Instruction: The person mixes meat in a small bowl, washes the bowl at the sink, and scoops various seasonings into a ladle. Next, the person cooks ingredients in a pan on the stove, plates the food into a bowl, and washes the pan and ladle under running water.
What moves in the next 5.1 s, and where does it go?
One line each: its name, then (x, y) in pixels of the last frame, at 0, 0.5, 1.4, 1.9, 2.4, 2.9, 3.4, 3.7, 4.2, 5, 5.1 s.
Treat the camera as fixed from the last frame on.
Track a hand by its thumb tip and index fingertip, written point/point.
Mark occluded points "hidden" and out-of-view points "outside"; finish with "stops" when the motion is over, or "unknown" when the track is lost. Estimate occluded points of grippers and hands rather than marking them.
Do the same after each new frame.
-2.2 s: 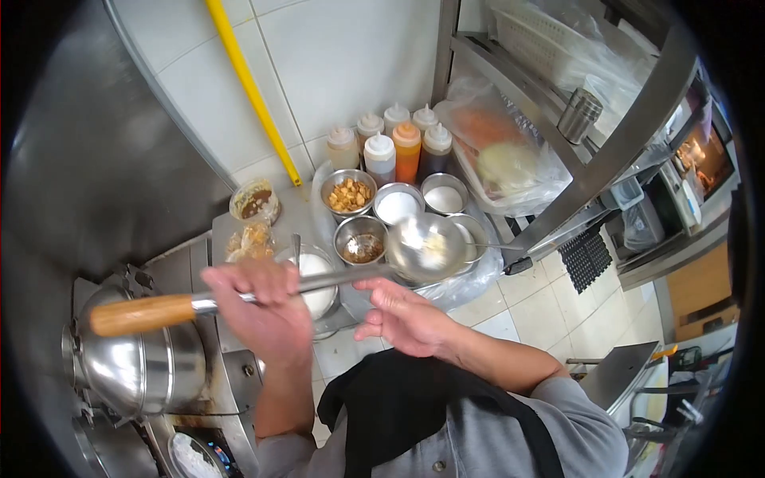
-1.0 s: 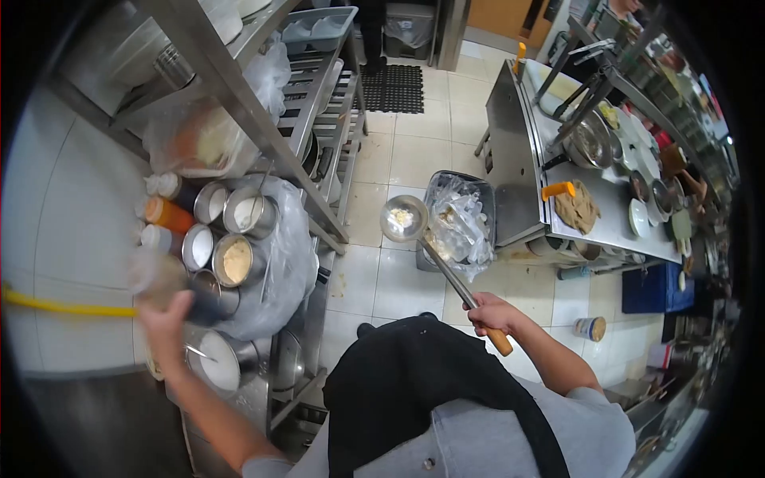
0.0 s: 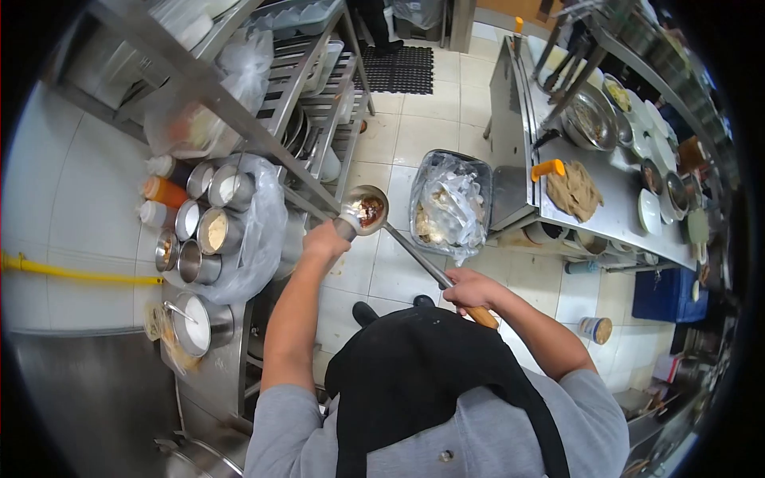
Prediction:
steel ladle with wooden handle: (416, 252) (366, 268) (300, 327) (296, 327) (361, 333) (517, 433) outside outside outside outside outside
squeeze bottle of brown sauce: (338, 231) (215, 260) (230, 198) (202, 213) (135, 240) hidden hidden hidden hidden hidden hidden
left hand: (342, 249)/(328, 233) (234, 256)/(214, 235) (255, 201)/(265, 186) (218, 218)/(195, 189) (135, 233)/(127, 231) (370, 223)/(379, 202) (512, 356)/(518, 352) (571, 398)/(570, 394) outside outside outside
right hand: (444, 297)/(445, 291) (417, 322)/(407, 313) (324, 416)/(323, 391) (332, 423)/(329, 401) (374, 411)/(375, 397) (484, 465)/(489, 454) outside outside outside outside outside

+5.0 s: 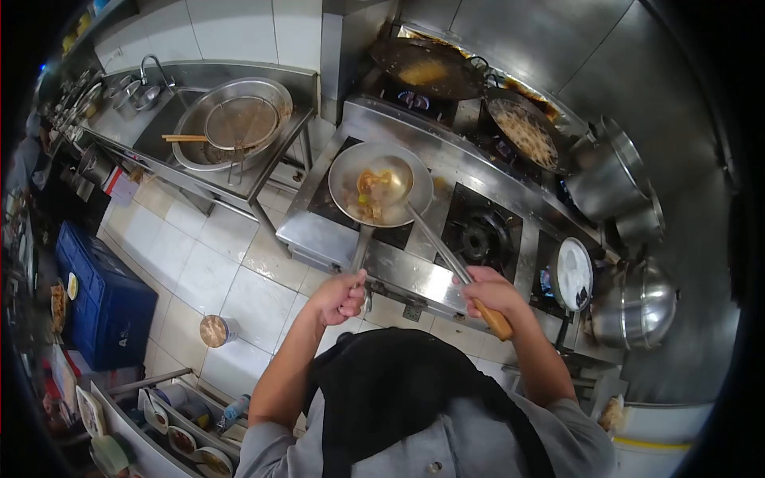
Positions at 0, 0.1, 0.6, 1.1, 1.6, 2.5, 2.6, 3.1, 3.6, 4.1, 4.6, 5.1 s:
steel ladle with wooden handle: (436, 243) (429, 233) (416, 226) (421, 252) (440, 205) (436, 227) (446, 239) (500, 305) (509, 353) (514, 368) (589, 456) outside
left hand: (364, 273)/(358, 285) (365, 273)/(359, 285) (366, 275)/(360, 287) (369, 276)/(365, 288) (369, 276)/(364, 288) (337, 283)/(353, 294) (333, 313)/(338, 316) (338, 441)/(337, 442) (333, 446)/(333, 444) (367, 428)/(366, 430) (473, 411)/(466, 408) (587, 460)/(587, 456)
right hand: (456, 292)/(449, 284) (456, 290)/(453, 283) (452, 283)/(454, 272) (460, 316)/(461, 305) (467, 268)/(469, 256) (461, 301)/(464, 287) (465, 309)/(465, 297) (504, 341)/(502, 337) (508, 384)/(512, 374) (501, 409)/(505, 403) outside outside

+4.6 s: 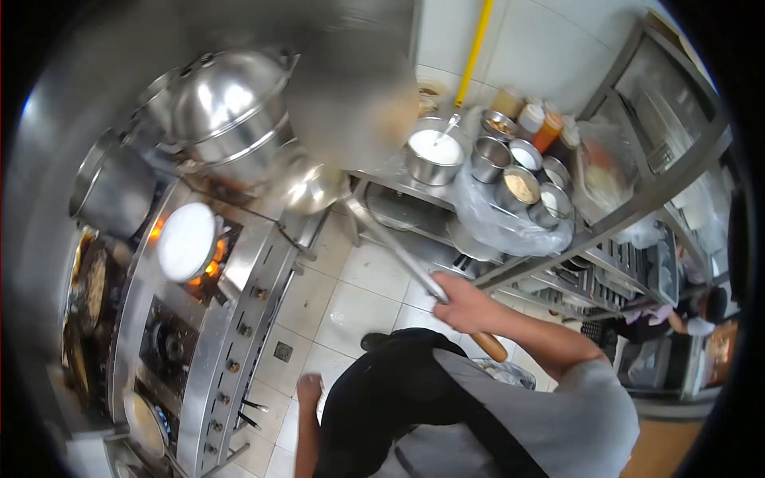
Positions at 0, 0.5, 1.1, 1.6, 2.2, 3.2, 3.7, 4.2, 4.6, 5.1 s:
steel ladle with wooden handle: (388, 243) (493, 194) (491, 190) (505, 200) (497, 194) (483, 188) (482, 184) (490, 173) (496, 156) (512, 153)
left hand: (320, 375)/(319, 378) (436, 198)/(430, 197) (249, 328)/(251, 330) (248, 330)/(249, 334) (247, 329)/(246, 329) (321, 282)/(319, 280) (437, 167)/(428, 155) (437, 165)/(427, 158) (435, 165)/(426, 157) (428, 149)/(422, 140)
right hand: (438, 308)/(434, 295) (515, 247)/(512, 235) (506, 254)/(509, 237) (518, 258)/(523, 240) (512, 250)/(513, 237) (505, 238)/(505, 227) (513, 237)/(517, 226) (533, 218)/(535, 209) (539, 192)/(539, 189) (547, 192)/(542, 187)

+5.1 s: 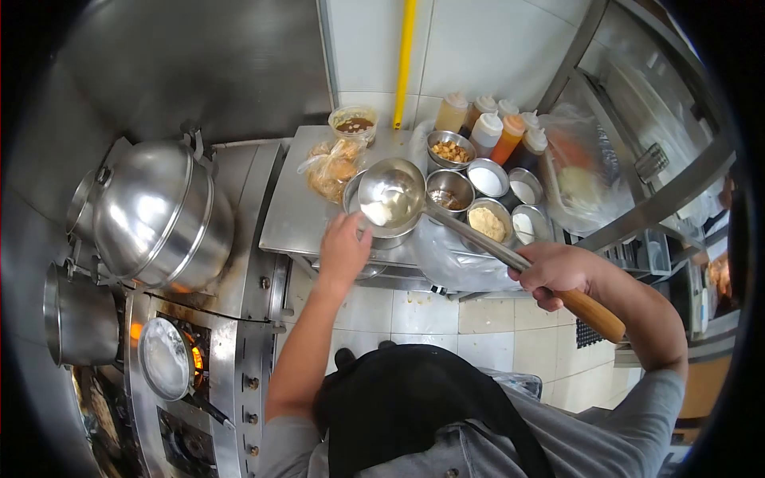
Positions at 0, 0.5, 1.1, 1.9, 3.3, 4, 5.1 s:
steel ladle with wooden handle: (478, 239) (461, 264) (312, 472) outside outside outside outside
left hand: (370, 228)/(362, 218) (375, 221)/(369, 216) (264, 411)/(258, 405) outside outside outside outside
right hand: (528, 290)/(520, 279) (518, 322)/(503, 301) outside/(376, 474) outside outside outside outside

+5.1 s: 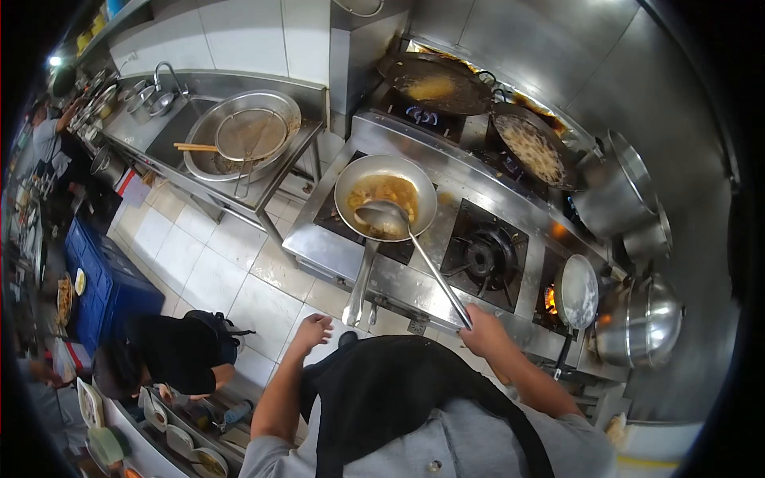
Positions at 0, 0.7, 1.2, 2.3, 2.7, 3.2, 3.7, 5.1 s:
steel ladle with wooden handle: (430, 265) (422, 246) (438, 218) (427, 238) (431, 242) (448, 244) (422, 280) (422, 248)
left hand: (329, 315)/(331, 320) (382, 290)/(373, 293) (379, 292)/(370, 295) (379, 290)/(371, 294) (367, 277)/(374, 291) (334, 318)/(339, 324) (357, 280)/(373, 289) (365, 280)/(375, 289)
right hand: (464, 328)/(468, 317) (453, 295)/(453, 284) (455, 261)/(459, 252) (440, 276)/(442, 277) (454, 306)/(459, 298) (458, 303)/(465, 290) (451, 331)/(453, 321) (443, 297)/(446, 290)

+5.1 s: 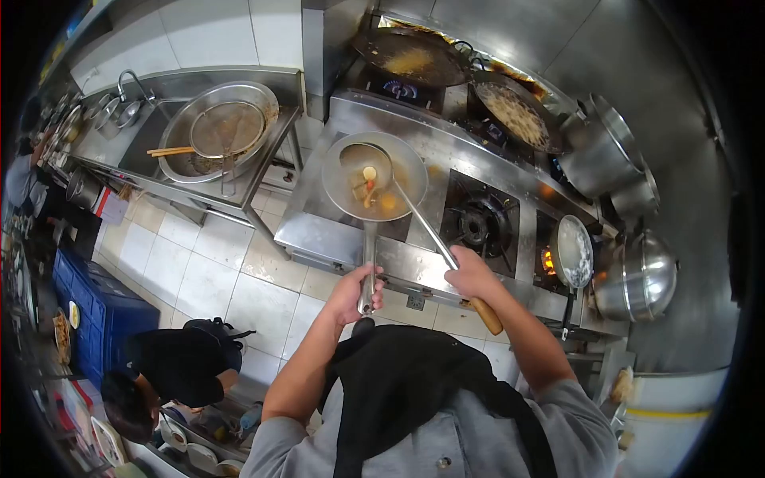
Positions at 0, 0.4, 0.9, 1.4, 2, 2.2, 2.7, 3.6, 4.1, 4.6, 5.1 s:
steel ladle with wooden handle: (423, 223) (431, 202) (432, 206) (417, 225) (422, 249) (411, 236) (433, 189) (438, 198) (424, 242) (419, 200) (429, 204)
left hand: (369, 264)/(380, 271) (367, 264)/(379, 271) (356, 264)/(371, 273) (332, 299)/(334, 302) (310, 346)/(309, 352) (312, 338)/(311, 342) (304, 348)/(304, 352) (374, 263)/(386, 276) stops
right hand: (451, 271)/(452, 263) (454, 247)/(457, 237) (457, 261)/(459, 250) (430, 260)/(433, 259) (458, 301)/(460, 293) (446, 282)/(447, 273) (462, 236)/(463, 225) (467, 247)/(468, 233) (447, 293)/(450, 287) (439, 243)/(441, 236) (455, 252)/(457, 244)

